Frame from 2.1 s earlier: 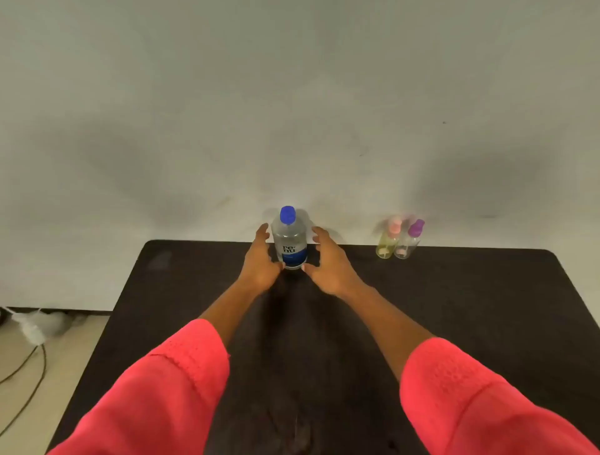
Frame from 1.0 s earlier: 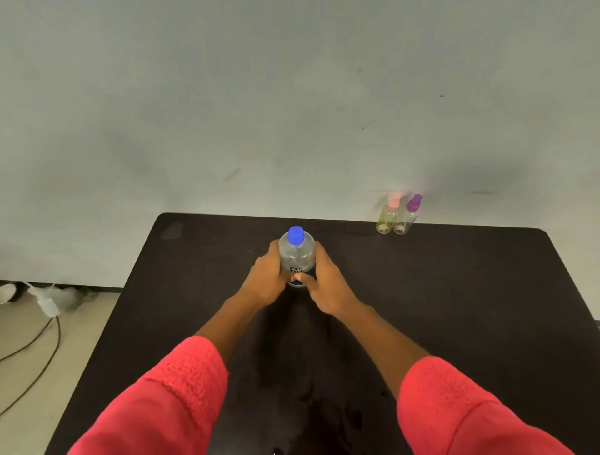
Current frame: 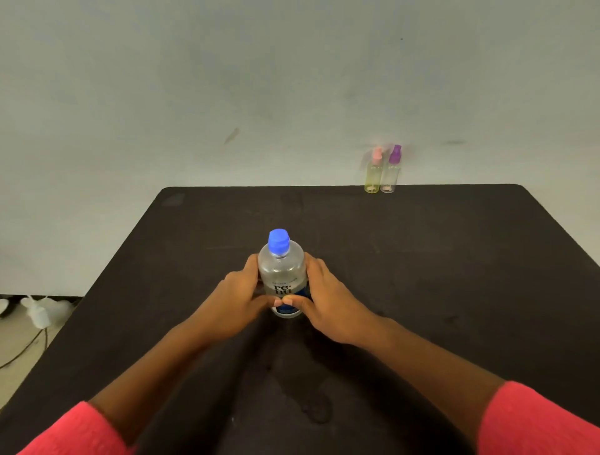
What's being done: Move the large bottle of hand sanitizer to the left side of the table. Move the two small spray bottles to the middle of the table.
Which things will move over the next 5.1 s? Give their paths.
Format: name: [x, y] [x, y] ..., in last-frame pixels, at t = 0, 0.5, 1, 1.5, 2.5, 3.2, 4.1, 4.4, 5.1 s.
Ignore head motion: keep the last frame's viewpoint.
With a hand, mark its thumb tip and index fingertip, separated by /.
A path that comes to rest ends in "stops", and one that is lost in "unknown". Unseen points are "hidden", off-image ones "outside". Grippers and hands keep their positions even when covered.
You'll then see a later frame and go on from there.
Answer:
small yellow-tinted bottle: [373, 178] [373, 178] [373, 178] [373, 178] [373, 178] [376, 177] [383, 243] [363, 277] [356, 291]
small clear bottle: [390, 178] [390, 178] [390, 178] [390, 178] [390, 178] [392, 175] [400, 237] [386, 279] [380, 292]
pink spray nozzle: [377, 155] [377, 155] [377, 155] [377, 155] [377, 155] [379, 156] [388, 222] [367, 254] [359, 268]
purple spray nozzle: [396, 155] [396, 155] [396, 155] [396, 155] [396, 155] [396, 155] [407, 215] [394, 255] [386, 268]
left hand: [283, 295]/[277, 254] [281, 301]/[278, 256] [279, 299]/[276, 258] [277, 312]/[264, 263] [386, 206]/[362, 193] [379, 186]/[370, 171] [385, 254]/[383, 237] [368, 286]/[362, 265] [361, 302]/[349, 269]
right hand: [281, 296]/[289, 253] [280, 299]/[288, 255] [290, 309]/[292, 283] [298, 316]/[303, 266] [395, 207]/[412, 189] [389, 180]/[395, 170] [395, 245]/[403, 230] [381, 286]/[389, 269] [371, 298]/[383, 280]

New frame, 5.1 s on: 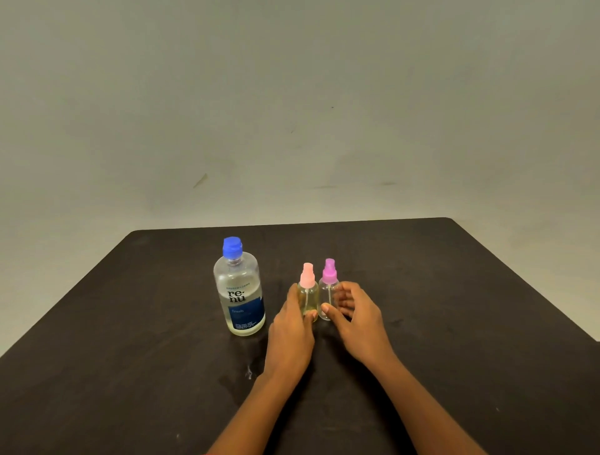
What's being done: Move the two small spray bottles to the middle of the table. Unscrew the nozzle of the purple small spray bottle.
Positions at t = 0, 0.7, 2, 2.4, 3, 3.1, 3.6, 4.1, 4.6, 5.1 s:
small clear bottle: [329, 299] [335, 292] [314, 299] [312, 301] [314, 300] [313, 300] [313, 301] [317, 304] [307, 294] [310, 297]
purple spray nozzle: [329, 271] [343, 263] [342, 290] [339, 292] [341, 295] [342, 293] [344, 297] [354, 298] [395, 279] [412, 291]
left hand: [313, 311]/[301, 280] [313, 305]/[291, 270] [311, 311]/[318, 278] [308, 310]/[315, 280] [310, 311]/[319, 281] [309, 310]/[317, 282] [310, 312]/[318, 282] [313, 315]/[322, 286] [307, 306]/[305, 273] [321, 309]/[307, 274]
right hand: [322, 306]/[332, 288] [329, 299]/[339, 283] [327, 300]/[329, 267] [327, 300]/[325, 280] [335, 289]/[327, 290] [334, 298]/[328, 287] [336, 299]/[332, 279] [334, 305]/[336, 290] [392, 279]/[386, 266] [402, 289]/[414, 279]

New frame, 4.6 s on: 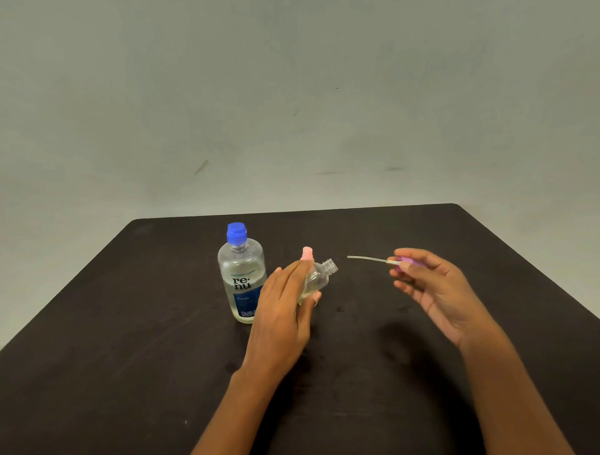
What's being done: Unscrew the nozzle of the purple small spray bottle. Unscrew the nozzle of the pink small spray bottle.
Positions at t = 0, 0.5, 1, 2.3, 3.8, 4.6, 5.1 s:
small clear bottle: [314, 281] [319, 283] [339, 291] [353, 287] stops
pink spray nozzle: [307, 255] [307, 255] [307, 255] [307, 255] [345, 275] stops
purple spray nozzle: [408, 263] [424, 276] [417, 283] stops
left hand: [314, 293]/[311, 259] [329, 295]/[314, 260] [349, 300]/[330, 264] [326, 280]/[300, 249] [325, 295]/[321, 262] stops
right hand: [402, 264]/[395, 252] [410, 275]/[422, 265] [399, 285]/[421, 268] [416, 264]/[431, 258] [326, 278]/[333, 266] [323, 295]/[329, 249] [341, 289]/[328, 267]

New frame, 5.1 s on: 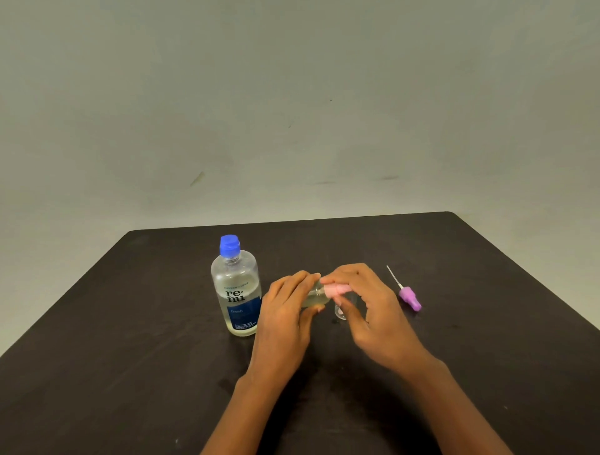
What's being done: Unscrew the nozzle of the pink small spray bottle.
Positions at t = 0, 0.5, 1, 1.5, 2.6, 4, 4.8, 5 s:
small yellow-tinted bottle: [310, 297] [312, 296] [313, 295] [313, 294] [316, 298] [306, 290] [299, 296] [297, 295]
pink spray nozzle: [337, 290] [339, 288] [341, 288] [343, 286] [345, 290] [387, 296] [384, 301] [384, 301]
left hand: [318, 307]/[316, 273] [321, 304]/[318, 273] [319, 304]/[317, 273] [320, 304]/[319, 272] [323, 309]/[321, 276] [311, 299]/[300, 268] [309, 297]/[294, 274] [306, 299]/[290, 275]
right hand: [335, 301]/[322, 279] [330, 301]/[324, 274] [327, 301]/[327, 269] [333, 289]/[333, 264] [334, 289]/[329, 281] [381, 294]/[395, 296] [364, 285]/[368, 261] [345, 303]/[351, 265]

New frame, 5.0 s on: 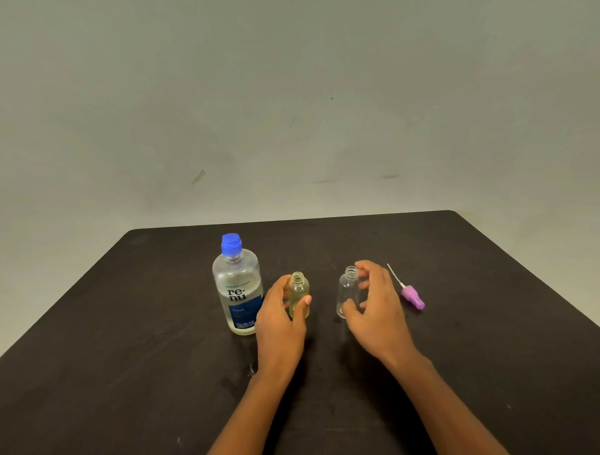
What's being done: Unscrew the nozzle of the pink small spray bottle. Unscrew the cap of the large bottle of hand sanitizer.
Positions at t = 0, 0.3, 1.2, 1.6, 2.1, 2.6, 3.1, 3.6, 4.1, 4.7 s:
large clear bottle with blue label: [239, 292] [239, 292] [239, 292] [239, 292] [228, 289] [223, 289] [234, 292] [243, 294] [239, 293] [236, 294]
blue bottle cap: [232, 245] [232, 245] [232, 245] [232, 245] [239, 240] [249, 237] [262, 239] [271, 243] [268, 241] [265, 245]
small clear bottle: [348, 294] [333, 293] [318, 299] stops
left hand: [307, 298]/[292, 274] [307, 306]/[285, 268] [284, 276]/[260, 261] [273, 283]/[211, 258] [265, 284]/[232, 268] [273, 279]/[229, 258] [279, 285]/[232, 260] [285, 289]/[239, 262] [283, 288]/[236, 262] [281, 288]/[233, 262]
right hand: [346, 302]/[353, 264] [330, 303]/[341, 269] [341, 300]/[352, 261] [334, 271]/[337, 245] [220, 244]/[228, 222] [248, 244]/[226, 224] [246, 254]/[240, 229] [255, 257]/[249, 240] [252, 258]/[248, 236] [236, 241]/[255, 231]

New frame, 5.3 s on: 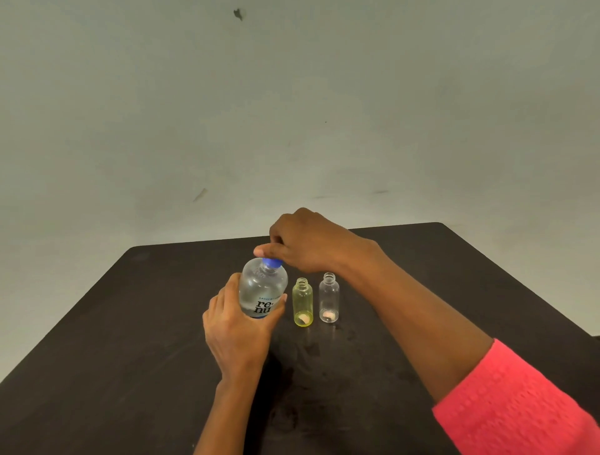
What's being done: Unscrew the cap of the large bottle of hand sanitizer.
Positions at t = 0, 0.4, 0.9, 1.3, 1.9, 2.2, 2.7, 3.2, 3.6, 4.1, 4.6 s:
blue bottle cap: [273, 258] [276, 252] [276, 253] [277, 255] [274, 258] [278, 254] [281, 255] [282, 256] [359, 218] [418, 273] hidden
right hand: [251, 249]/[279, 253] [250, 262]/[265, 250] [243, 250]/[271, 249] [266, 270]/[258, 255] [253, 249]/[271, 245] [257, 261]/[263, 245] [259, 261]/[269, 248] [264, 265]/[274, 259] [343, 226]/[350, 213] [412, 274]/[423, 257] [389, 250]/[397, 233]

